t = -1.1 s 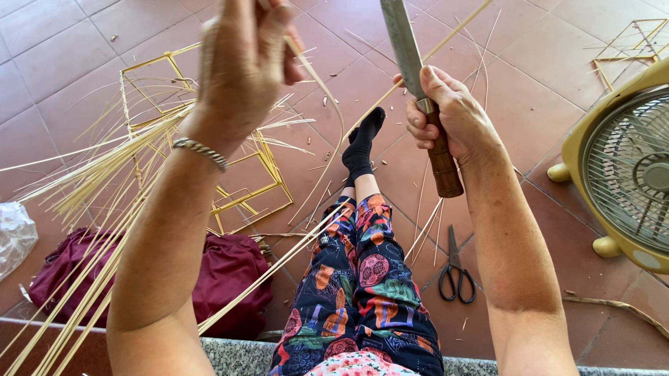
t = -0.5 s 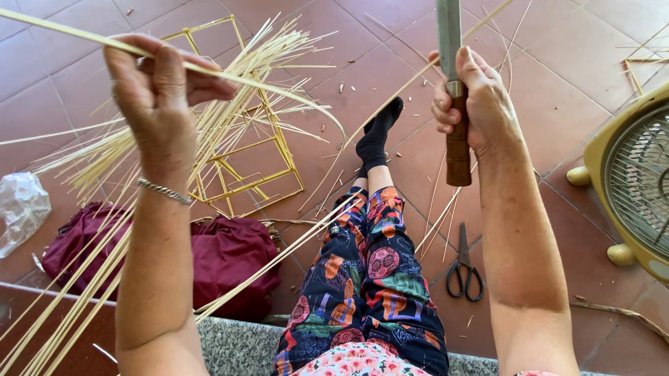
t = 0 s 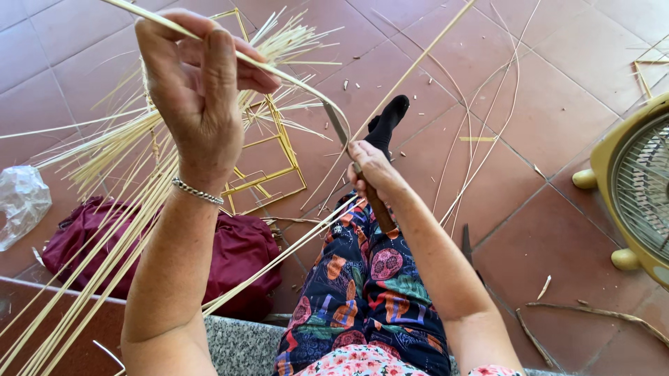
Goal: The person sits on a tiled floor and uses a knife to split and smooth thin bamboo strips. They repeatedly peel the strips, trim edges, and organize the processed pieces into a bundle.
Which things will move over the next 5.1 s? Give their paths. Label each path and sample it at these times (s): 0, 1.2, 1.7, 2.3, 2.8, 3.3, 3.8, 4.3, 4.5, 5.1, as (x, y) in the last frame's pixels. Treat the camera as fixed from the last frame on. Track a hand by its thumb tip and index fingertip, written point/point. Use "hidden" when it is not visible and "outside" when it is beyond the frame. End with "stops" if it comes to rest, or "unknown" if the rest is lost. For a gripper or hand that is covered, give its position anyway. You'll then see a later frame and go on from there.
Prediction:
knife with wooden handle: (358, 167) (349, 142) (325, 230) (283, 182) (315, 184) (335, 171) (433, 115) (442, 198) (425, 218) (418, 244)
long thin bamboo strip: (235, 54) (169, 121) (233, 122) (177, 239) (234, 251) (250, 242) (234, 247) (208, 260) (201, 272) (209, 259)
long thin bamboo strip: (418, 61) (367, 87) (283, 107) (147, 221) (225, 260) (245, 249) (238, 245) (209, 258) (190, 261) (219, 250)
left hand: (224, 35)/(208, 21) (236, 122)/(239, 129) (259, 139)/(247, 129) (280, 252)/(274, 248) (274, 220)/(275, 211) (276, 227)/(280, 209) (225, 265)/(223, 255) (259, 240)/(262, 237) (252, 238)/(256, 234) (220, 244)/(213, 249)
right hand: (351, 140)/(346, 152) (347, 123)/(336, 128) (292, 188)/(289, 188) (289, 189)/(294, 183) (319, 203)/(326, 174) (340, 183)/(352, 171) (439, 131)/(446, 126) (451, 193)/(447, 176) (432, 219)/(424, 202) (431, 238)/(415, 212)

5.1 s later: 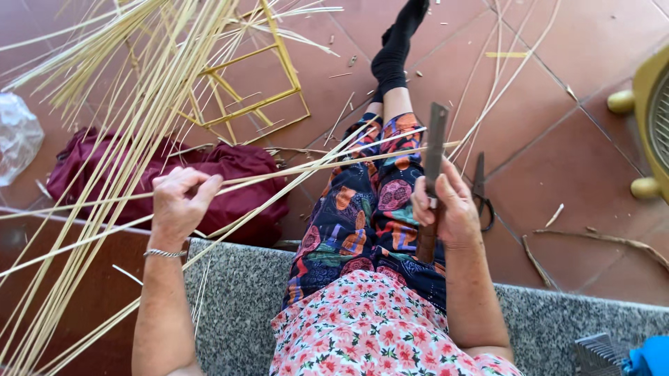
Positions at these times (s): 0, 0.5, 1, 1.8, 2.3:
knife with wooden handle: (431, 183) (377, 203) (396, 216) (385, 225) (380, 225)
long thin bamboo strip: (209, 195) (196, 210) (176, 233) (174, 231) (172, 228)
long thin bamboo strip: (214, 185) (200, 192) stops
left hand: (219, 180)/(212, 185) (335, 190)/(335, 178) (353, 190)/(347, 184) (349, 204)/(346, 198) (349, 204)/(345, 201)
right hand: (446, 176)/(429, 147) (385, 202)/(371, 170) (413, 204)/(376, 178) (404, 217)/(357, 194) (400, 221)/(355, 196)

